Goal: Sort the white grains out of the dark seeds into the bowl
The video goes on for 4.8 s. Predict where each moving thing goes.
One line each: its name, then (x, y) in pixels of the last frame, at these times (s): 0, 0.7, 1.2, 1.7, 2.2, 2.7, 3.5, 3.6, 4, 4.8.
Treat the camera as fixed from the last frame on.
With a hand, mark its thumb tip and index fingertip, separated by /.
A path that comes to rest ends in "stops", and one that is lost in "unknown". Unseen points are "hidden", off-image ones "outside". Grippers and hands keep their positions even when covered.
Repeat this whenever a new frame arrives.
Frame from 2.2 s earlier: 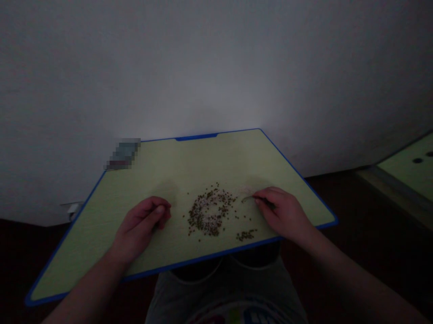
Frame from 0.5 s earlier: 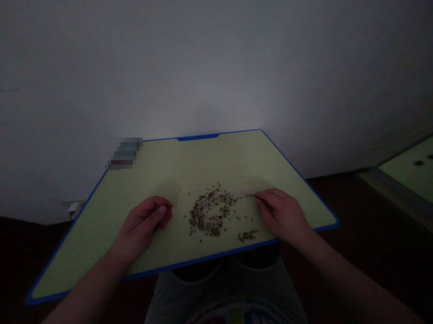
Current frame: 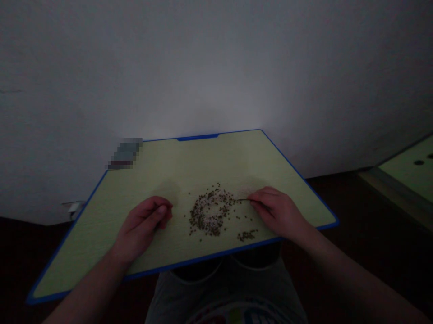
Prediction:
curved metal tweezers: (250, 200) (253, 203) (251, 201) (251, 205) (251, 196) (250, 196) (243, 193) (241, 196) (246, 205) (256, 211)
right hand: (254, 203)/(245, 201) (256, 205)/(249, 205) (253, 203)/(246, 202) (255, 207)/(248, 206) (253, 200)/(246, 198) (253, 200)/(247, 197) (246, 196)/(239, 194) (243, 199)/(236, 198) (249, 209)/(242, 208) (261, 215)/(252, 214)

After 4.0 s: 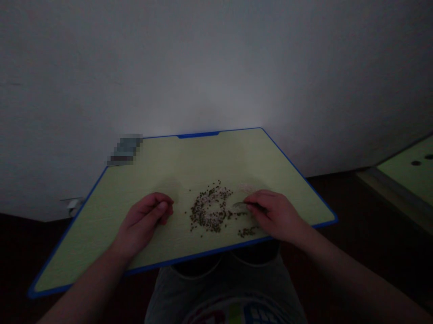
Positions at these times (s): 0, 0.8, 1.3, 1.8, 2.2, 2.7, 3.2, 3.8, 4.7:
curved metal tweezers: (247, 202) (257, 208) (252, 209) (251, 213) (246, 216) (236, 211) (244, 192) (265, 194) (260, 198)
left hand: (167, 204)/(171, 205) (167, 203)/(171, 205) (166, 204)/(170, 204) (168, 204)/(171, 205) (168, 203)/(172, 205) (169, 203)/(172, 205) (168, 204)/(171, 206) (168, 203)/(171, 206) (163, 176)/(150, 187)
right hand: (249, 206)/(243, 205) (262, 212)/(253, 211) (255, 212)/(247, 211) (254, 215)/(247, 216) (249, 219)/(243, 219) (238, 216)/(231, 215) (247, 196)/(241, 195) (267, 198)/(261, 196) (263, 202)/(256, 200)

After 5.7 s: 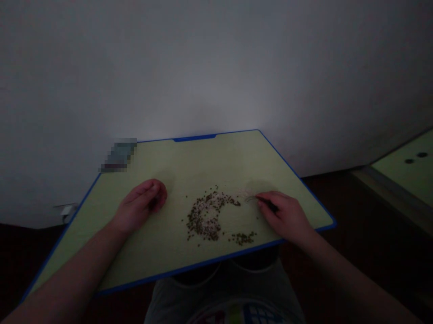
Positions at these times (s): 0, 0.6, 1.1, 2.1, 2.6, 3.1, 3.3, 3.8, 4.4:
right hand: (261, 203)/(255, 199) (259, 202)/(252, 198) (259, 203)/(251, 200) (258, 202)/(250, 200) (255, 199)/(249, 197) (255, 200)/(248, 198) (258, 203)/(250, 200) (255, 201)/(248, 200) (261, 208)/(255, 208)

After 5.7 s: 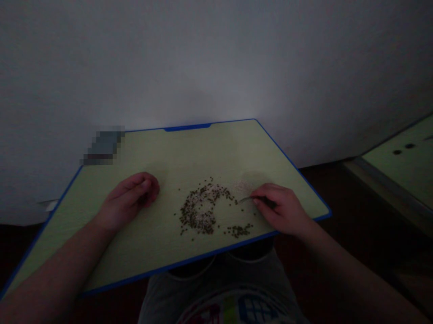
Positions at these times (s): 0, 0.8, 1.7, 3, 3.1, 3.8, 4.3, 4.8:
curved metal tweezers: (252, 197) (250, 198) (249, 195) (244, 200) (244, 195) (243, 209) (245, 203) (242, 212)
right hand: (256, 200)/(250, 199) (254, 200)/(248, 200) (253, 199)/(246, 198) (246, 203)/(240, 201) (248, 200)/(241, 197) (247, 212)/(240, 212) (249, 206)/(241, 205) (246, 215)/(238, 215)

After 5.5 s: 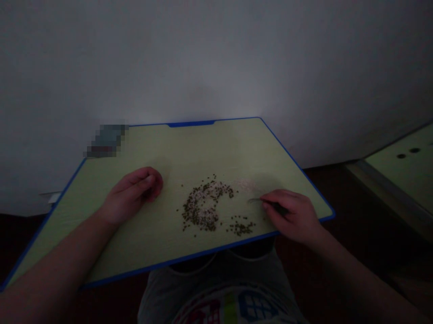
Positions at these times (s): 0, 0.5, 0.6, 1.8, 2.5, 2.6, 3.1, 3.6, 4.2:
curved metal tweezers: (262, 199) (243, 208) (258, 197) (252, 185) (254, 194) (253, 198) (251, 191) (248, 191) (248, 188)
right hand: (266, 204)/(259, 202) (247, 213)/(240, 210) (261, 204)/(254, 200) (255, 190)/(249, 185) (257, 198)/(250, 197) (258, 202)/(251, 200) (254, 197)/(247, 194) (251, 199)/(244, 196) (251, 194)/(245, 190)

